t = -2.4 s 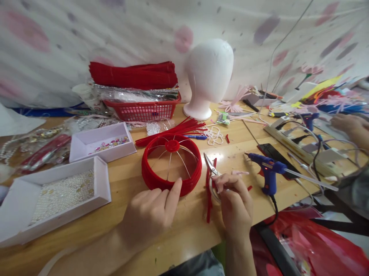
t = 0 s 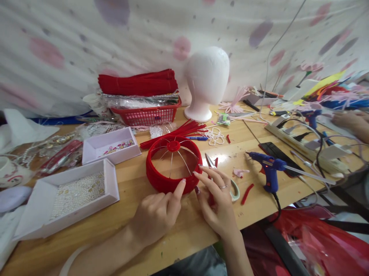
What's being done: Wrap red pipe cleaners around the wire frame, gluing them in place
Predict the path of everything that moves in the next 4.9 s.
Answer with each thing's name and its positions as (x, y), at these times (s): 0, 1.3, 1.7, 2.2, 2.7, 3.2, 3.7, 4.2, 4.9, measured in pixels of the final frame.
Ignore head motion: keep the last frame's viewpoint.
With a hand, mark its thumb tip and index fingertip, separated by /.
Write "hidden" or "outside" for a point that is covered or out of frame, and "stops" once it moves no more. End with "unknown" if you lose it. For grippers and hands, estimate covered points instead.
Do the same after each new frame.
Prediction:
left hand: (175, 194)/(183, 181) (182, 198)/(189, 186) (185, 211)/(171, 226) (177, 179)/(180, 175) (168, 192)/(172, 191) (169, 195)/(172, 188) (171, 196)/(172, 189) (170, 200)/(172, 190) (172, 199)/(172, 186)
right hand: (203, 189)/(194, 175) (212, 186)/(206, 182) (223, 190)/(217, 205) (224, 191)/(219, 213) (206, 189)/(200, 181) (189, 194)/(190, 184) (187, 190)/(189, 185) (188, 190)/(190, 185) (196, 189)/(189, 185)

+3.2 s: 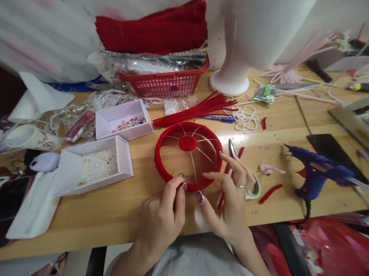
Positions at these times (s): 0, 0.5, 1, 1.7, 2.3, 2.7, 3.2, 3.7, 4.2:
left hand: (180, 186)/(184, 179) (182, 188)/(184, 180) (181, 191)/(184, 181) (183, 190)/(185, 178) (182, 190)/(186, 183) (171, 197)/(180, 184) (133, 192)/(137, 204) (176, 114)/(176, 107) unknown
right hand: (203, 190)/(205, 179) (201, 186)/(204, 180) (202, 185)/(205, 180) (211, 185)/(204, 180) (211, 184)/(205, 179) (212, 181)/(206, 181) (200, 185)/(190, 183) (255, 177)/(244, 190) (260, 178)/(252, 192)

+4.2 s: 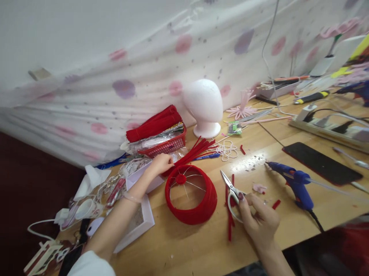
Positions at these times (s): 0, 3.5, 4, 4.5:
blue hot glue gun: (295, 179) (295, 179) (294, 179) (339, 214)
right hand: (240, 198)/(242, 213) (264, 225)/(266, 232) (280, 183)/(292, 184) (298, 208)/(299, 210)

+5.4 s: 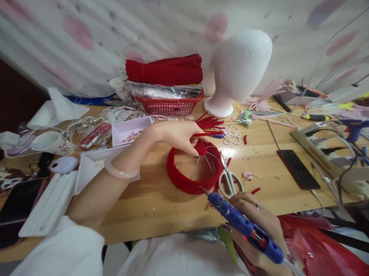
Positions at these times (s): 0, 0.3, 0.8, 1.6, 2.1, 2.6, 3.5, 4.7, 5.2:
blue hot glue gun: (242, 224) (234, 214) (232, 212) (227, 211) (229, 211) (228, 210) (230, 210) (289, 204) (287, 169)
long red pipe cleaner: (193, 136) (125, 157) (159, 180) (142, 193) (151, 205) stops
left hand: (196, 154)/(203, 151) (162, 157)/(156, 177) (170, 171)/(167, 169) (142, 171)/(137, 186) (150, 172)/(146, 181) (151, 172)/(145, 182) (149, 176)/(145, 181) (147, 177)/(146, 179) (150, 175)/(147, 182)
right hand: (226, 222)/(232, 222) (217, 215)/(222, 211) (218, 212)/(224, 214) (216, 211)/(220, 212) (217, 210)/(220, 212) (216, 210)/(218, 210) (216, 210)/(221, 213) (261, 195)/(261, 193) (273, 165)/(273, 172)

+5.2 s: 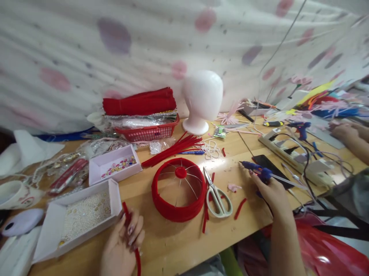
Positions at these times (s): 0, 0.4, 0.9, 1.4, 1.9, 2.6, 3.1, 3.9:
long red pipe cleaner: (136, 249) (167, 235) (240, 256) (212, 256) (182, 234) (171, 231) (173, 235) (180, 237)
left hand: (131, 211)/(130, 220) (156, 210)/(150, 211) (214, 242)/(195, 225) (194, 240)/(185, 238) (174, 226)/(174, 220) (169, 227)/(173, 224) (168, 229)/(167, 230) (173, 233)/(176, 234)

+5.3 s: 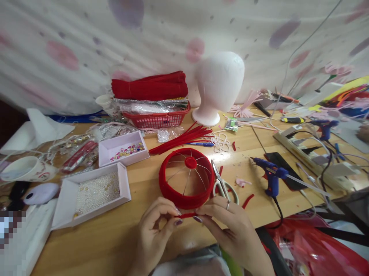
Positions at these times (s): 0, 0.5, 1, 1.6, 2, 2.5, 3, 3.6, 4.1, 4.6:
long red pipe cleaner: (199, 216) (207, 206) (207, 203) (210, 205) (214, 205) (214, 203) (214, 205) (216, 203) (216, 201) (217, 199)
left hand: (181, 215)/(179, 218) (178, 205)/(178, 194) (177, 198)/(179, 187) (175, 197)/(178, 194) (175, 198)/(180, 193) (176, 197)/(180, 197) stops
right hand: (198, 214)/(194, 215) (200, 204)/(197, 207) (198, 199)/(196, 205) (202, 201)/(198, 206) (200, 201)/(190, 199) (199, 200)/(188, 199) (202, 203)/(190, 201) (201, 202)/(190, 200) (201, 200)/(190, 199) (202, 197)/(192, 200)

